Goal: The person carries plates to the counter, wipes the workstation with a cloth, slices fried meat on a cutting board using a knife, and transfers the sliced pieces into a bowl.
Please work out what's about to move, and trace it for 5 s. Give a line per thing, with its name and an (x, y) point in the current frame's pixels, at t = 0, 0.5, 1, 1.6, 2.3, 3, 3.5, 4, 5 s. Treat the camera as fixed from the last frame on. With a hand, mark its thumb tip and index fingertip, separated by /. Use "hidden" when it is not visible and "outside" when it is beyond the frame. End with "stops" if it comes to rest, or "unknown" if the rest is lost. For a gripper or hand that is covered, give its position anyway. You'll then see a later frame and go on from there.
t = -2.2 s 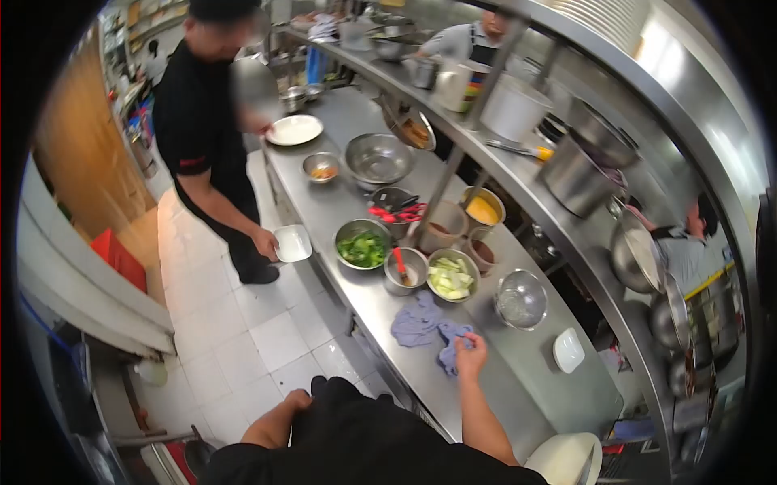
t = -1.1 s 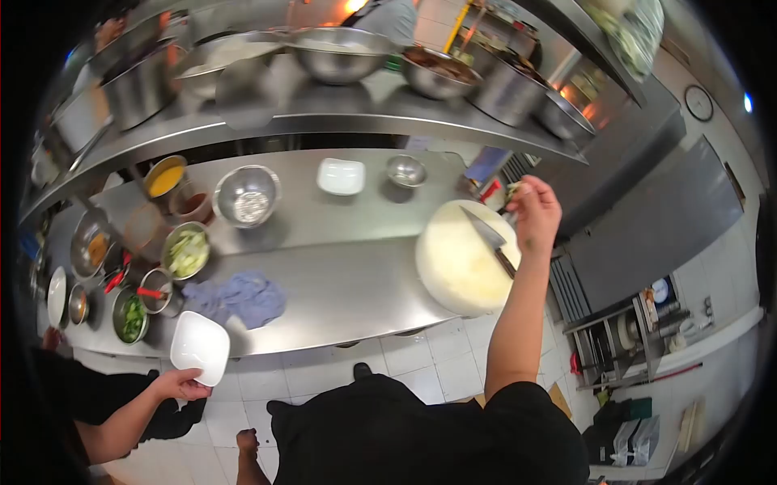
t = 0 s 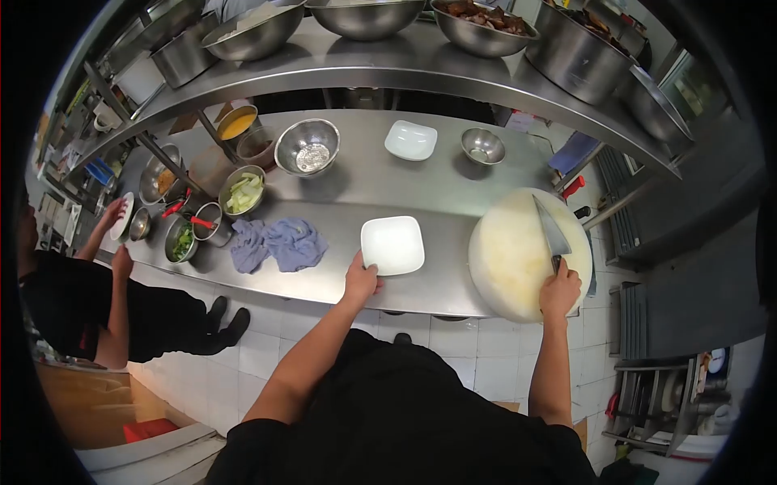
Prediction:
kitchen knife with dark handle: (552, 236) (521, 276) (584, 281) (578, 311) (594, 314) (598, 307) (598, 307) (607, 269) (593, 260)
white square bowl: (392, 245) (405, 243) stops
golden fried pork block: (164, 181) (164, 181) (164, 181) (164, 181) (164, 181) (577, 219) (571, 239) (569, 248) (556, 251)
left hand: (374, 262)/(366, 248) (376, 239)/(368, 240) (322, 289)/(309, 276) (317, 337)/(312, 328) (418, 349)/(412, 337) (541, 218)/(552, 172) (551, 210)/(534, 167) (342, 236)/(314, 225) (541, 260)/(541, 225)
right hand: (554, 274)/(566, 257) (553, 291)/(550, 285) (603, 307)/(597, 301) (581, 334)/(589, 324) (606, 334)/(610, 318) (614, 333)/(615, 316) (610, 336)/(613, 317) (620, 302)/(625, 279) (614, 285)/(613, 264)

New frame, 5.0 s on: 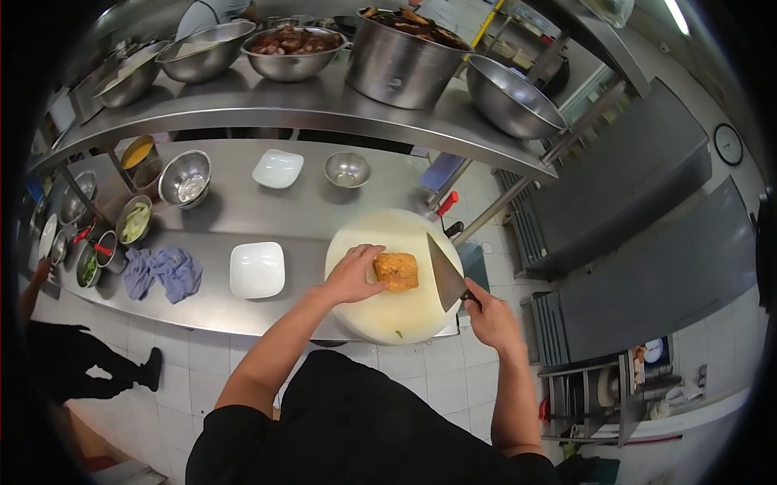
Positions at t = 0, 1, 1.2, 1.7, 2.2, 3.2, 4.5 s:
kitchen knife with dark handle: (448, 276) (471, 302) (456, 286) (426, 282) (414, 268) (386, 261) (414, 288)
left hand: (381, 281)/(380, 245) (379, 281)/(375, 245) (385, 285)/(383, 251) (391, 280)/(394, 257) (389, 281)/(391, 257) (243, 239)/(225, 223) (385, 281)/(382, 261)
right hand: (470, 302)/(469, 279) (487, 323)/(490, 303) (476, 318)/(478, 293) (463, 306)/(447, 277) (442, 274)/(430, 262) (415, 296)/(406, 267) (445, 307)/(433, 280)

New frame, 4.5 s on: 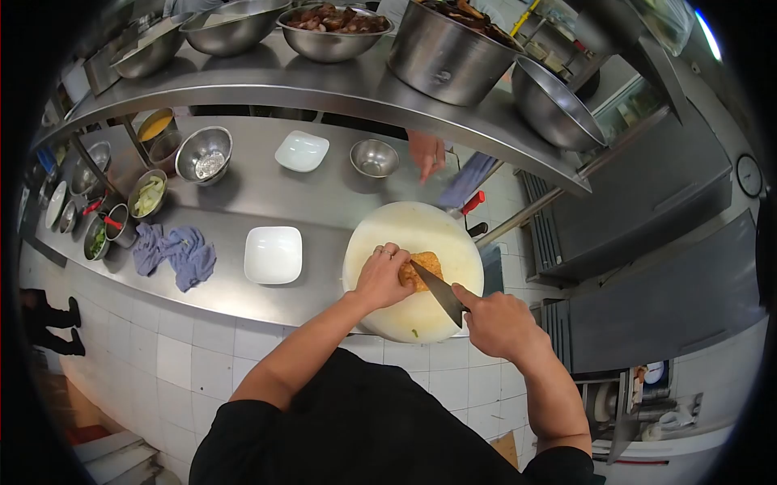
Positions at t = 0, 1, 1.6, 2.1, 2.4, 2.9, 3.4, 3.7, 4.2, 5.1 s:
kitchen knife with dark handle: (441, 292) (414, 261) (422, 270) (435, 281) (435, 285) (417, 273) (420, 273) (421, 275) (420, 273) (455, 270)
left hand: (407, 279)/(406, 258) (404, 276)/(400, 258) (407, 277)/(402, 260) (407, 278)/(404, 261) (408, 277)/(404, 253) (240, 237)/(217, 223) (203, 253)/(188, 247) (360, 270)/(350, 238) (408, 277)/(406, 237) (430, 274)/(427, 255)
right hand: (471, 315)/(460, 285) (448, 283)/(434, 259) (451, 285)/(442, 272) (460, 289)/(453, 278) (461, 297)/(447, 277) (443, 298)/(434, 270) (444, 294)/(434, 267) (451, 298)/(437, 270) (442, 299)/(431, 269) (482, 278)/(465, 261)

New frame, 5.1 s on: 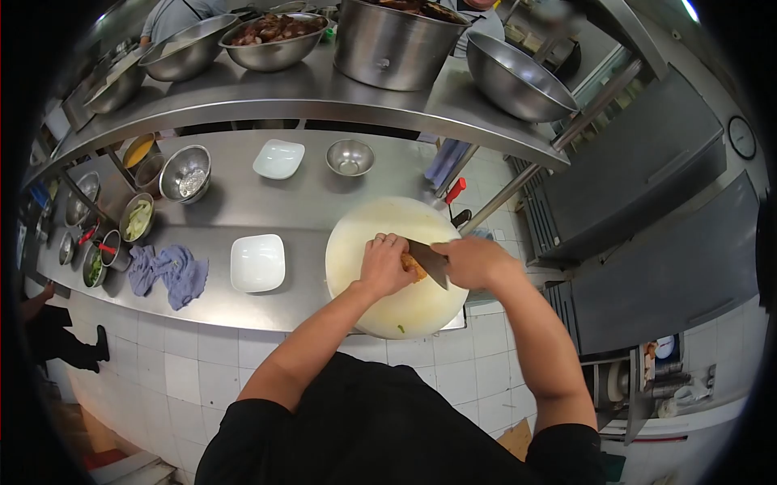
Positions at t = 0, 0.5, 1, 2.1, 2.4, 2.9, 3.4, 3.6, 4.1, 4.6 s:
kitchen knife with dark handle: (429, 261) (426, 267) (423, 238) (454, 259) (460, 260) (463, 260) (462, 258) (464, 260) (467, 262) (474, 274)
golden fried pork block: (413, 267) (409, 260) (391, 266) (411, 261) (428, 259) (428, 259) (428, 259) (428, 259) (434, 253) (442, 265)
pork belly slice: hidden hidden hidden hidden (381, 279) (357, 252) stops
pork belly slice: hidden hidden hidden hidden hidden hidden hidden (405, 260) (403, 281) hidden
left hand: (409, 267)/(404, 248) (409, 267)/(404, 249) (357, 247)/(348, 226) (407, 285)/(387, 230) (383, 298)/(363, 245) (412, 285)/(401, 230) (402, 307)/(389, 257) (421, 287)/(418, 243) (420, 259)/(422, 249) (433, 275)/(438, 253)
right hand: (456, 266)/(439, 250) (445, 277)/(434, 252) (450, 269)/(441, 237) (467, 293)/(467, 259) (474, 294)/(473, 260) (477, 294)/(476, 259) (477, 294)/(478, 259) (476, 294)/(479, 260) (476, 297)/(481, 262) (499, 300)/(490, 268)

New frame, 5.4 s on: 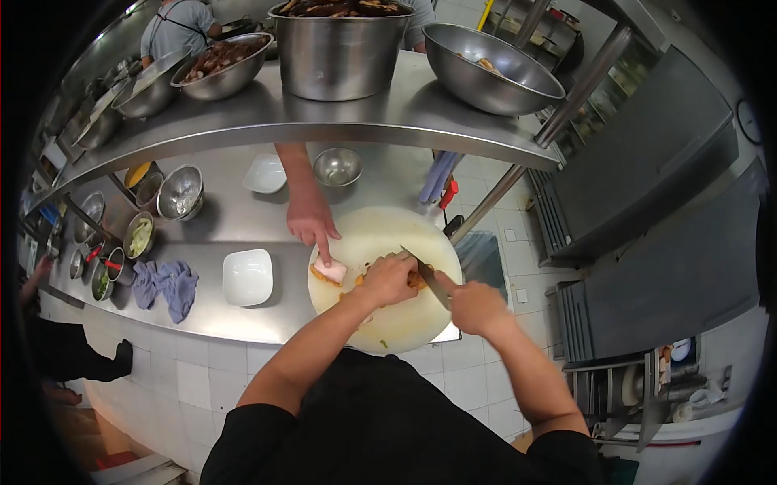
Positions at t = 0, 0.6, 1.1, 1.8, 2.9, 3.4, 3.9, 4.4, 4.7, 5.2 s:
kitchen knife with dark handle: (431, 279) (418, 271) (455, 269) (428, 308) (413, 306) (406, 296) (383, 315) (371, 316) (369, 323) (363, 325)
pork belly slice: hidden hidden (386, 283) (402, 301) stops
left hand: (412, 285)/(412, 267) (405, 288)/(405, 269) (398, 292)/(407, 249) (404, 312)/(396, 285) (390, 311)/(385, 291) (373, 313)/(378, 280) (368, 328)/(340, 307) (357, 329)/(353, 305) (354, 330)/(350, 308) (351, 334)/(344, 313)
right hand: (459, 302)/(441, 272) (448, 294)/(434, 262) (476, 304)/(471, 269) (468, 338)/(448, 303) (457, 337)/(432, 296) (441, 336)/(427, 299) (425, 347)/(408, 308) (416, 348)/(389, 308) (415, 353)/(386, 316) (414, 356)/(381, 316)

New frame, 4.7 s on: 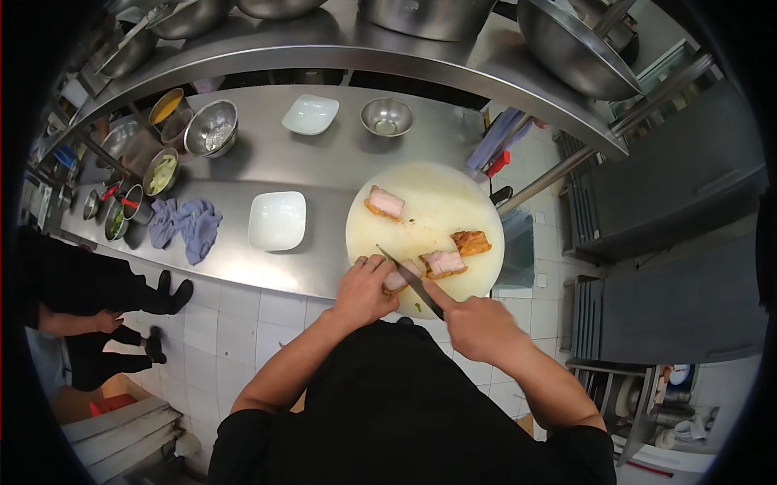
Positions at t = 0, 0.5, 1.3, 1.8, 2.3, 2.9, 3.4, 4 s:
kitchen knife with dark handle: (415, 284) (408, 285) (427, 215) (399, 215) (389, 215) (371, 208) (440, 187) (455, 193)
pork belly slice: (401, 278) (401, 277) (397, 278) (397, 278) (397, 278) (397, 278) (397, 278) (444, 271)
pork belly slice: (443, 263) (443, 263) (443, 263) (443, 263) (443, 263) (443, 263) (443, 263) (459, 257)
left hand: (392, 290)/(392, 265) (388, 293)/(385, 270) (379, 214)/(381, 184) (382, 229)/(382, 197) (376, 229)/(375, 201) (369, 230)/(367, 205) (382, 227)/(377, 187) (469, 258)/(463, 222)
right hand: (459, 324)/(434, 279) (459, 326)/(431, 279) (455, 250)/(450, 208) (431, 243)/(413, 205) (425, 241)/(401, 200) (405, 241)/(390, 206) (472, 213)/(464, 184) (490, 218)/(474, 195)

